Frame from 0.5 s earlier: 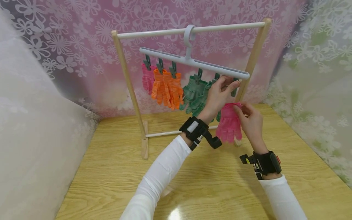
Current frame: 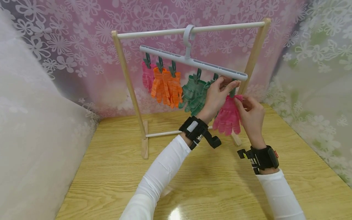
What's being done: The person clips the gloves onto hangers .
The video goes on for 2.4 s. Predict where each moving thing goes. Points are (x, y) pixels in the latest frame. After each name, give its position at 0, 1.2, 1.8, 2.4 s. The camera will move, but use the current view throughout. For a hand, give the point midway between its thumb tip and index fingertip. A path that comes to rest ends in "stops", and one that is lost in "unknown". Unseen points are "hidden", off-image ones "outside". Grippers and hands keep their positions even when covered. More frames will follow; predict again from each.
left hand: (239, 82) (239, 82) (234, 98) (229, 105)

